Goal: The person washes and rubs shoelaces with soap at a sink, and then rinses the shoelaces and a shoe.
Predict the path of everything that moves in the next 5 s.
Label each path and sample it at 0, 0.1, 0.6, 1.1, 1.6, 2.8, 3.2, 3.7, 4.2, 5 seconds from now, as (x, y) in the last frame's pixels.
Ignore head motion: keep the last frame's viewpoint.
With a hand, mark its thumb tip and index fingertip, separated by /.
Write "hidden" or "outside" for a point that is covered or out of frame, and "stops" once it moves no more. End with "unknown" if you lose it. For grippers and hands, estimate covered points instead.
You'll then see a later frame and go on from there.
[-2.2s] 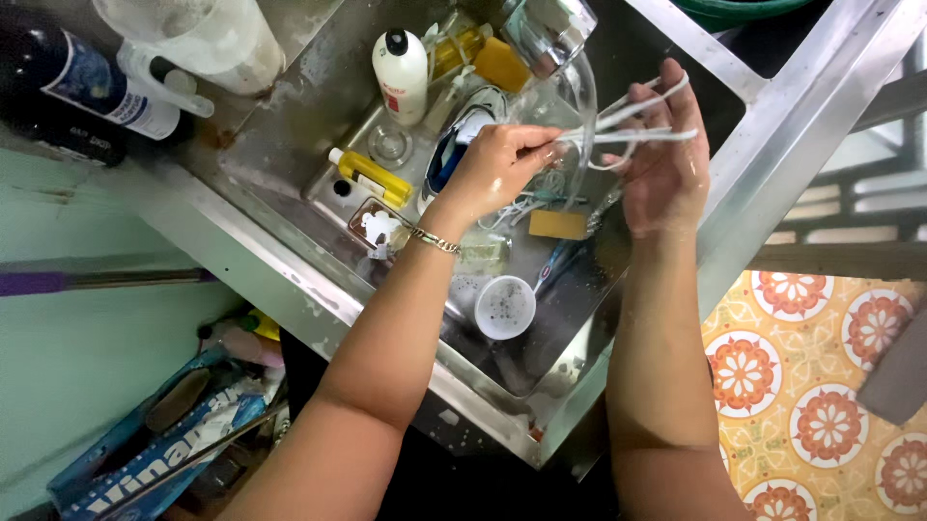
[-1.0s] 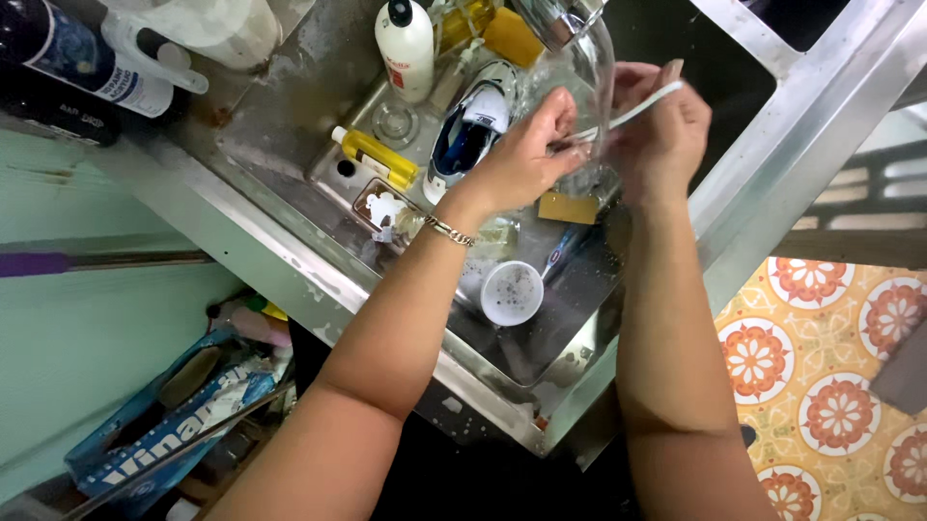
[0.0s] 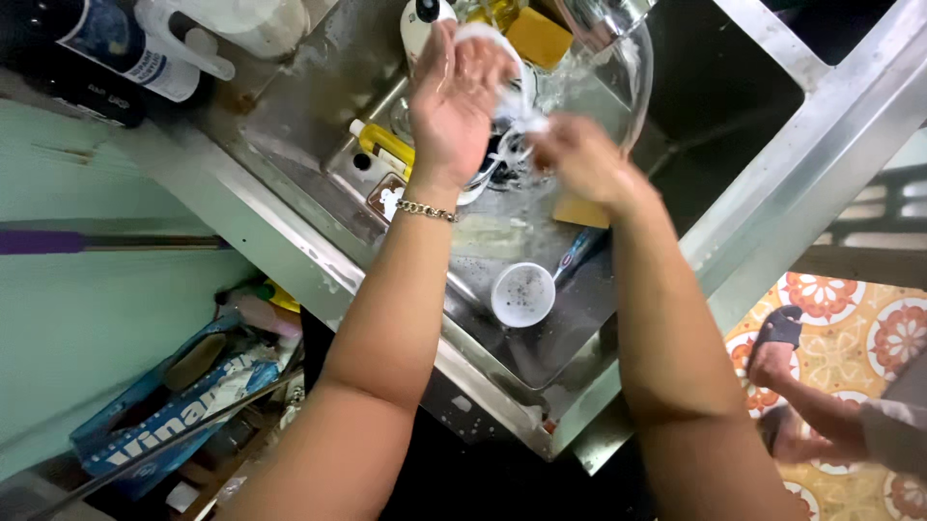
white shoelace: (514, 98) (542, 66) (630, 107) (517, 106) (493, 133) (562, 120) (551, 99) (624, 124) (588, 154) (524, 266)
left hand: (441, 38)/(465, 42) (482, 49)/(496, 38) (533, 107)/(539, 121) (469, 69)/(483, 78) (477, 46)/(482, 56) (533, 104)/(559, 93) (535, 75)/(524, 83) unknown
right hand: (530, 132)/(535, 161) (572, 114)/(574, 131) (663, 95)/(646, 71) (580, 139)/(560, 114) (509, 201)/(510, 196) (605, 120)/(571, 85) (563, 98)/(567, 154) (607, 97)/(606, 133) (618, 121)/(593, 173) (510, 284)/(517, 279)

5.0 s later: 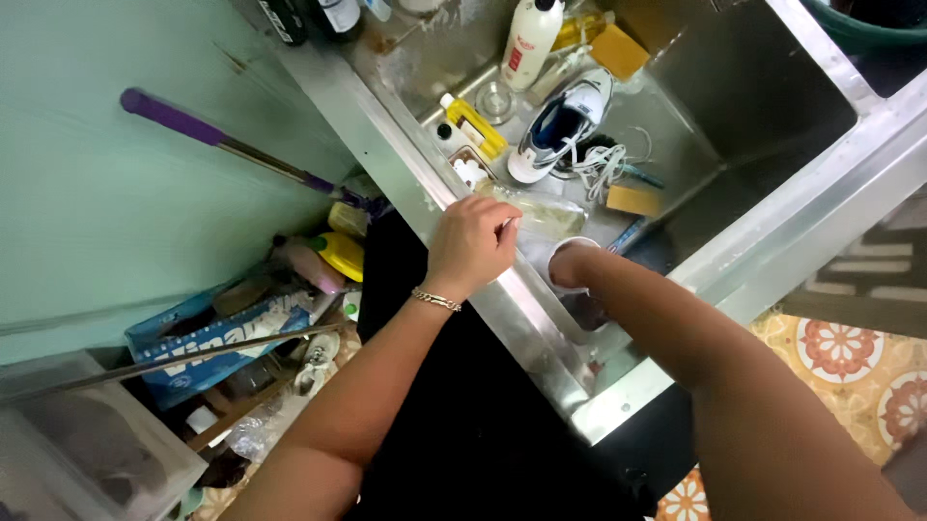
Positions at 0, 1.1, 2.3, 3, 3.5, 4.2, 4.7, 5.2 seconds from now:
white shoelace: (568, 260) (614, 235) (654, 183) (637, 207) (645, 205) (630, 198) (637, 174) (641, 174)
left hand: (514, 225)/(518, 221) (521, 226)/(522, 223) (645, 154)/(686, 174) (632, 155)/(695, 169) (624, 144)/(664, 139) (593, 205)/(628, 190) (650, 172)/(676, 131) (678, 226)/(694, 186)
right hand: (553, 274)/(558, 273) (626, 246)/(616, 241) (651, 182)/(696, 118) (621, 182)/(672, 114) (659, 195)/(688, 140) (596, 169)/(660, 103) (643, 164)/(690, 112) (598, 163)/(668, 103)

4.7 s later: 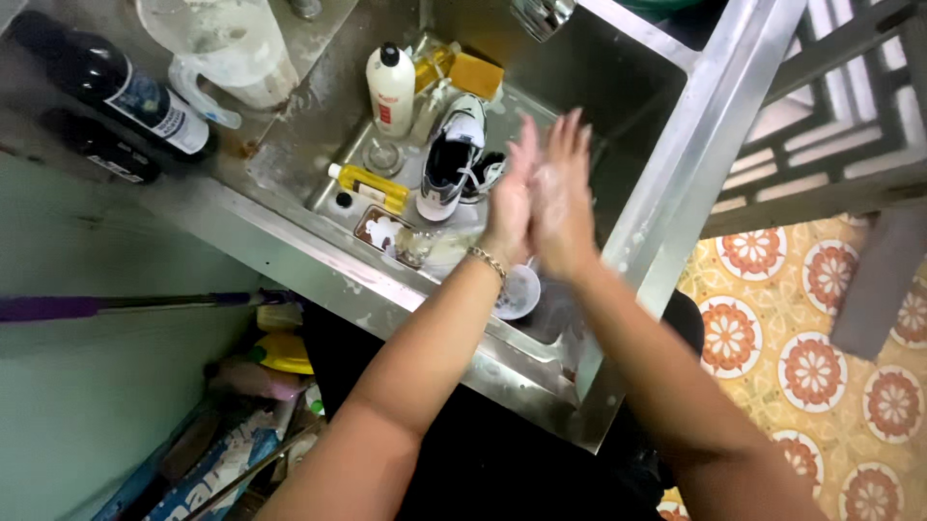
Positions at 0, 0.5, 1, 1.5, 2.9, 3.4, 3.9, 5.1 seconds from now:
white shoelace: (539, 181) (542, 180) (545, 180) (527, 190) (540, 180) (527, 206) (525, 209) (576, 121)
left hand: (548, 172)/(555, 129) (591, 210)/(589, 170) (509, 155)/(558, 148) (504, 146)/(532, 121) (511, 186)/(536, 158) (498, 132)/(529, 116) (535, 224)/(562, 206) (438, 147)/(442, 141)
right hand: (540, 176)/(561, 116) (501, 187)/(539, 114) (534, 167)/(561, 98) (526, 198)/(546, 137) (528, 136)/(562, 74) (508, 193)/(519, 130) (504, 195)/(512, 126) (538, 154)/(576, 115)

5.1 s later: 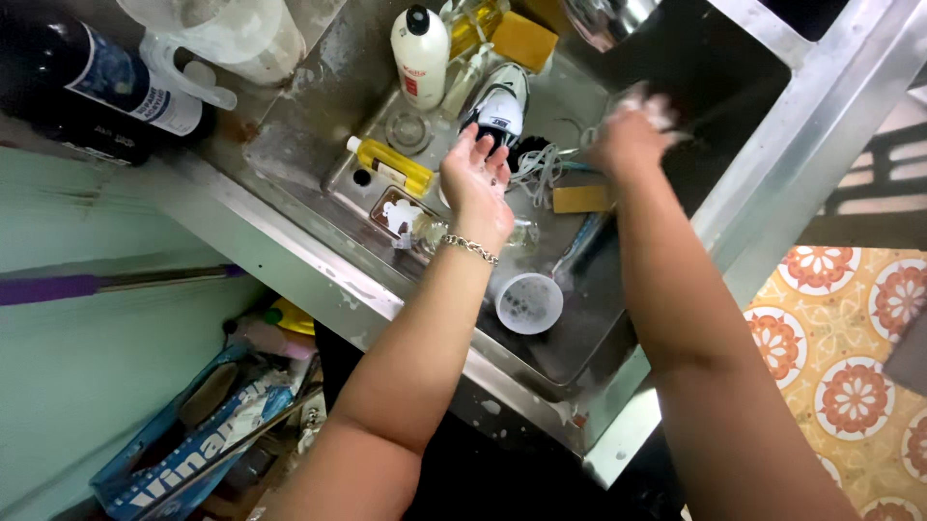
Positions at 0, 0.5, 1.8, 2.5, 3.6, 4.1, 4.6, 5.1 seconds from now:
white shoelace: (637, 113) (619, 133) stops
white shoelace: (542, 171) (535, 168) (513, 146) (606, 188) (502, 323) (542, 305) (560, 334) (569, 354)
left hand: (467, 134)/(473, 125) (488, 132)/(484, 121) (436, 101)/(443, 97) (577, 175)/(582, 165) (548, 124)/(557, 118) (543, 147)/(600, 132) (573, 182)/(620, 176) (540, 179)/(602, 168)
right hand: (586, 144)/(639, 100) (556, 145)/(561, 144) (571, 144)/(568, 147) (572, 185)/(597, 153) (533, 307)/(531, 276) (540, 260)/(589, 233) (522, 265)/(538, 194) (535, 228)/(559, 150)

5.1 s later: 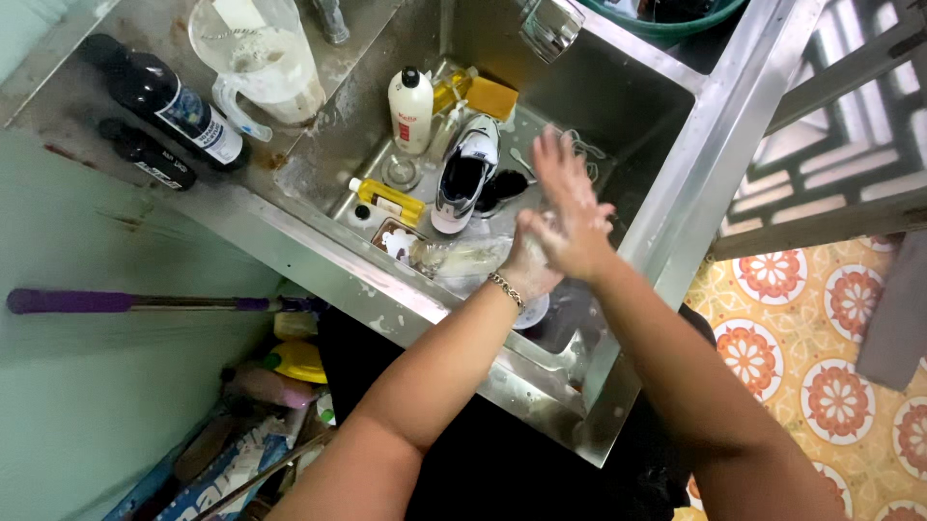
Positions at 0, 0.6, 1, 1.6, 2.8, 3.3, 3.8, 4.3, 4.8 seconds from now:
white shoelace: (550, 224) (538, 211) (549, 218) (612, 186) (599, 179) (571, 175) (498, 164) (483, 162) (539, 173)
left hand: (516, 170)/(561, 157) (530, 177)/(542, 150) (507, 167)/(537, 142) (576, 172)/(591, 133) (551, 171)/(563, 163) (547, 150)/(536, 151) (460, 133)/(470, 139) (441, 129)/(458, 128) (491, 128)/(509, 139)
right hand: (517, 210)/(528, 148) (539, 212)/(537, 165) (553, 208)/(568, 150) (661, 158)/(610, 138) (701, 169)/(692, 119) (739, 180)/(725, 160) (848, 194)/(850, 183) (916, 175)/(889, 179) (514, 197)/(550, 144)

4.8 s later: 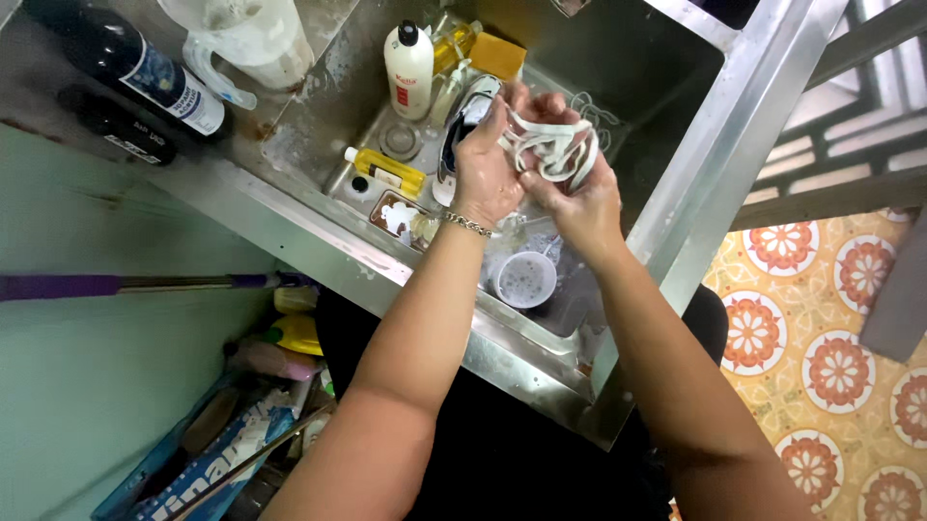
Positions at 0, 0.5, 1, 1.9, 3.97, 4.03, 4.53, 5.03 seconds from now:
white shoelace: (553, 148) (563, 150) (569, 155) (573, 167) (601, 158) (604, 157) (530, 185) (556, 166)
left hand: (502, 97)/(522, 109) (476, 89)/(504, 101) (528, 109)/(584, 91) (558, 139)/(574, 144) (583, 150)/(583, 168) (556, 129)/(572, 144) (497, 117)/(558, 109) (538, 146)/(584, 134)
right hand: (525, 174)/(565, 114) (586, 187)/(575, 187) (586, 177)/(590, 142) (598, 189)/(577, 133) (700, 82)/(662, 126) (702, 86)/(661, 142) (527, 174)/(536, 114) (542, 146)/(565, 81)

